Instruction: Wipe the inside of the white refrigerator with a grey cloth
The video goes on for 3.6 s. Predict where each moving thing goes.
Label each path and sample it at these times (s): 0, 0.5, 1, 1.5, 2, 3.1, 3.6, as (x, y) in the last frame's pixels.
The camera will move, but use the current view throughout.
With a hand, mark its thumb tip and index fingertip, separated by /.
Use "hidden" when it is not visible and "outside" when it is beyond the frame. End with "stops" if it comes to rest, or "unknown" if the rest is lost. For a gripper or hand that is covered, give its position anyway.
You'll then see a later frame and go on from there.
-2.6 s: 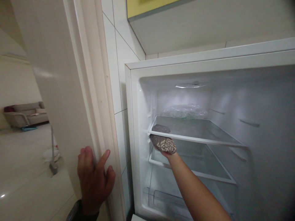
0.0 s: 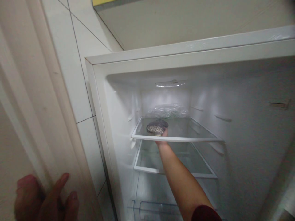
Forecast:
grey patterned cloth: hidden (193, 135) (159, 134) (151, 139) (198, 147) (146, 145) (172, 148)

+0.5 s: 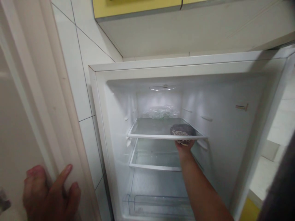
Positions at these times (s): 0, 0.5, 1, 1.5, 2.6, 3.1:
grey patterned cloth: (183, 133) (153, 133) (146, 138) (187, 143) (140, 143) (164, 145)
left hand: (79, 179)/(71, 162) (79, 178)/(72, 162) (79, 178)/(68, 167) stops
right hand: (191, 135)/(187, 132) (159, 131)/(154, 132) (152, 136)/(147, 134) (197, 141)/(192, 134) (146, 140)/(140, 137) (171, 141)/(164, 136)

